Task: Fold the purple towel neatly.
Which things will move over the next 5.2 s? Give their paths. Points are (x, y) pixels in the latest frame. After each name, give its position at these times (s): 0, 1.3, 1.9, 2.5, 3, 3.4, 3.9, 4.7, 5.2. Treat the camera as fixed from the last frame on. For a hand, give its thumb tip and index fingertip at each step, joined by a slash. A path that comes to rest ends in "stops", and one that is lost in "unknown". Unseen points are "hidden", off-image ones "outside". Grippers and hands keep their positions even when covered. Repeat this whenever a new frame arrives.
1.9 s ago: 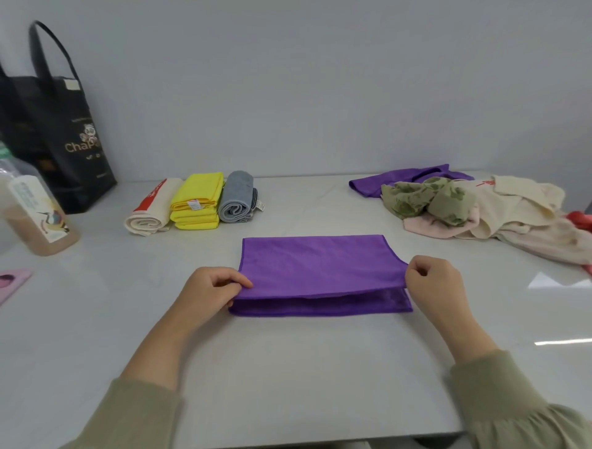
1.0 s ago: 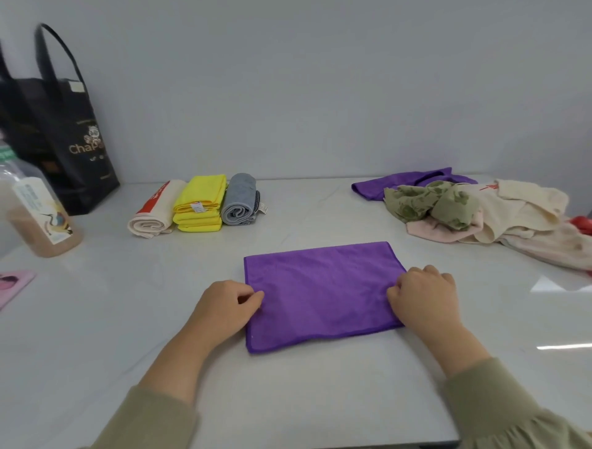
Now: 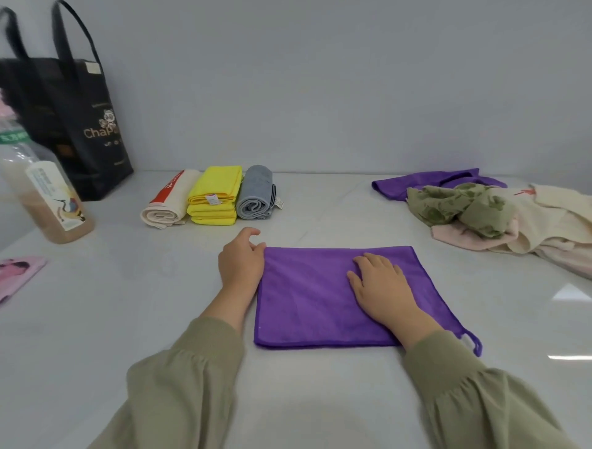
purple towel: (340, 297) (346, 297) (339, 337) (337, 335) (336, 331) (336, 325) (330, 298) (331, 288) (330, 288)
left hand: (259, 239)/(256, 229) (322, 284)/(312, 257) (313, 292)/(289, 314) (313, 274)/(303, 250) (291, 249)/(278, 247) (289, 251)/(285, 233) (280, 229)/(289, 226) (278, 294)/(289, 281) (307, 307)/(304, 295)
right hand: (350, 269)/(355, 257) (377, 258)/(386, 240) (355, 288)/(350, 265) (358, 275)/(369, 252) (355, 262)/(373, 257) (364, 255)/(362, 249) (372, 230)/(366, 231) (383, 299)/(375, 289) (355, 303)/(362, 293)

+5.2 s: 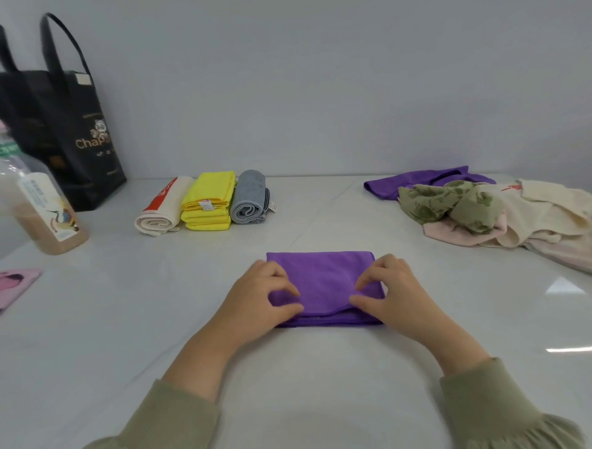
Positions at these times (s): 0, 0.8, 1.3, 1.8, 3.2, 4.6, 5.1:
purple towel: (324, 288) (325, 291) (325, 293) (334, 309) (330, 299) (317, 290) (318, 294)
left hand: (302, 307)/(299, 296) (305, 288)/(289, 305) (315, 276)/(308, 253) (305, 261)/(297, 237) (293, 267)/(286, 255) (287, 281)/(296, 254) (293, 301)/(306, 258)
right hand: (349, 302)/(355, 292) (345, 305)/(355, 316) (333, 273)/(331, 253) (350, 286)/(373, 294) (339, 254)/(335, 240) (344, 274)/(337, 257) (349, 285)/(356, 266)

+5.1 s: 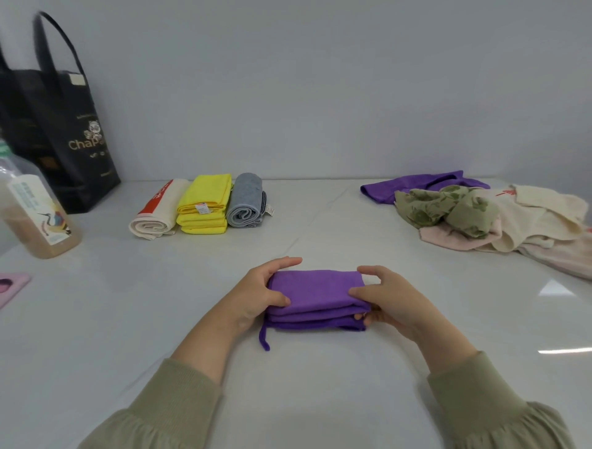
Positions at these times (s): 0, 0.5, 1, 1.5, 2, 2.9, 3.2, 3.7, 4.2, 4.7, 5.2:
purple towel: (315, 299) (320, 303) (316, 304) (279, 277) (187, 256) (159, 245) stops
purple towel: (419, 184) (419, 184) (419, 184) (419, 184) (419, 184) (419, 184) (419, 184) (419, 182) (369, 197) (337, 234) (318, 256)
left hand: (291, 307)/(304, 262) (312, 288)/(310, 276) (314, 307)/(307, 273) (262, 291)/(271, 264) (158, 271)/(170, 246) (231, 258)/(234, 234) (308, 248)/(305, 229) (333, 235)/(329, 219) (302, 227)/(301, 206) (306, 274)/(308, 269) (233, 256)/(229, 222)
right hand: (347, 290)/(354, 271) (346, 305)/(340, 278) (327, 298)/(325, 271) (305, 293)/(311, 288) (203, 272)/(206, 251) (256, 254)/(261, 244) (332, 247)/(332, 233) (366, 204)/(370, 196) (340, 222)/(335, 217) (331, 249)/(322, 246) (335, 257)/(350, 279)

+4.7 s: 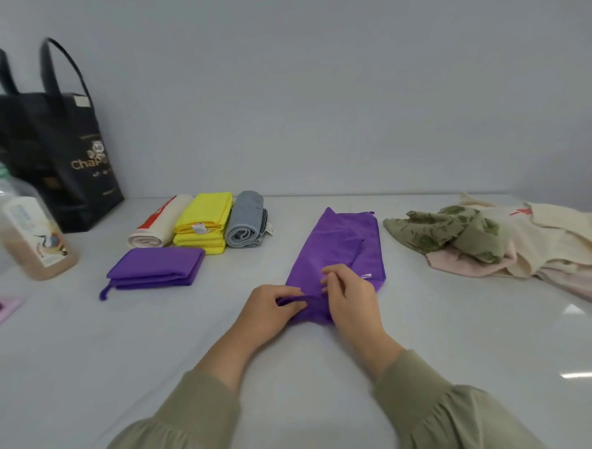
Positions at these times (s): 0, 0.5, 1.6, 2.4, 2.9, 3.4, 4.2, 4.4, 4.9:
purple towel: (338, 259) (315, 286) (315, 317) (318, 335) (314, 331) (323, 335) (326, 350) (318, 346) (316, 325)
left hand: (304, 303)/(307, 297) (226, 283)/(222, 247) (271, 308)/(244, 305) (302, 313)/(296, 286) (287, 271)/(272, 246) (315, 307)/(309, 275) (298, 287)/(288, 263) (290, 265)/(281, 246) (249, 253)/(249, 248)
right hand: (330, 275)/(321, 272) (335, 285)/(352, 308) (344, 317)/(346, 289) (326, 318)/(330, 286) (331, 304)/(338, 277) (337, 319)/(346, 282) (337, 285)/(344, 260) (327, 269)/(336, 248) (378, 243)/(379, 240)

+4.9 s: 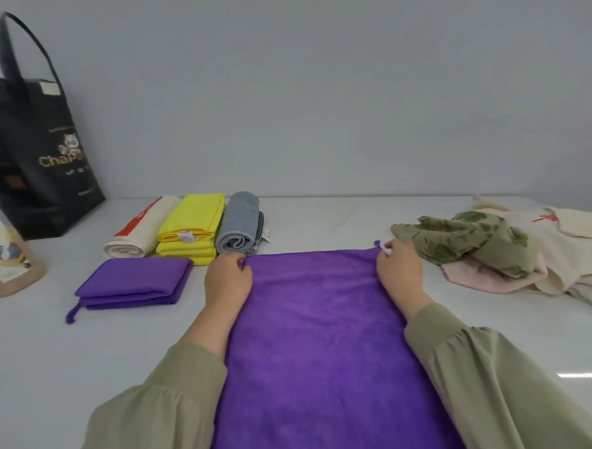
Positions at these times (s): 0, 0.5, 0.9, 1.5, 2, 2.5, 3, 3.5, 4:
purple towel: (319, 347) (319, 341) (323, 333) (336, 307) (344, 337) (343, 338) (344, 345) (345, 348) (344, 365)
left hand: (243, 263)/(243, 257) (254, 262)/(252, 259) (244, 247)/(245, 244) (249, 244)/(247, 238) (245, 320)/(251, 298) (237, 339)/(249, 315) (234, 368)/(255, 335) (270, 352)/(270, 348) (311, 373)/(301, 352)
right hand: (387, 252)/(387, 248) (388, 260)/(388, 254) (392, 243)/(385, 237) (423, 224)/(422, 224) (444, 304)/(438, 294) (444, 327)/(441, 325) (454, 356)/(442, 358) (447, 355)/(437, 364) (476, 371)/(464, 364)

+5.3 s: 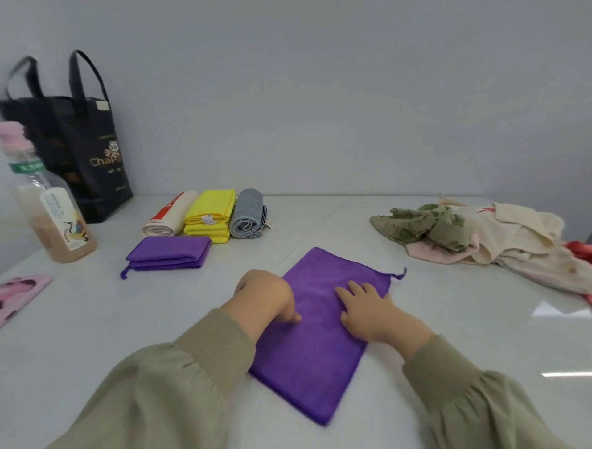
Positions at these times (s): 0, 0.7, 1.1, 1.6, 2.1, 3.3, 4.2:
purple towel: (316, 329) (324, 340) (322, 330) (315, 322) (312, 294) (312, 311) (313, 310)
left hand: (298, 312)/(267, 300) (305, 284)/(298, 262) (289, 266)/(286, 264) (271, 258)/(276, 256) (263, 240)/(272, 238) (270, 319)/(278, 317) (289, 346)/(292, 348)
right hand: (342, 309)/(337, 286) (341, 287)/(344, 269) (358, 271)/(367, 264) (345, 259)/(345, 255) (356, 249)/(343, 237) (360, 324)/(353, 323) (369, 324)/(357, 326)

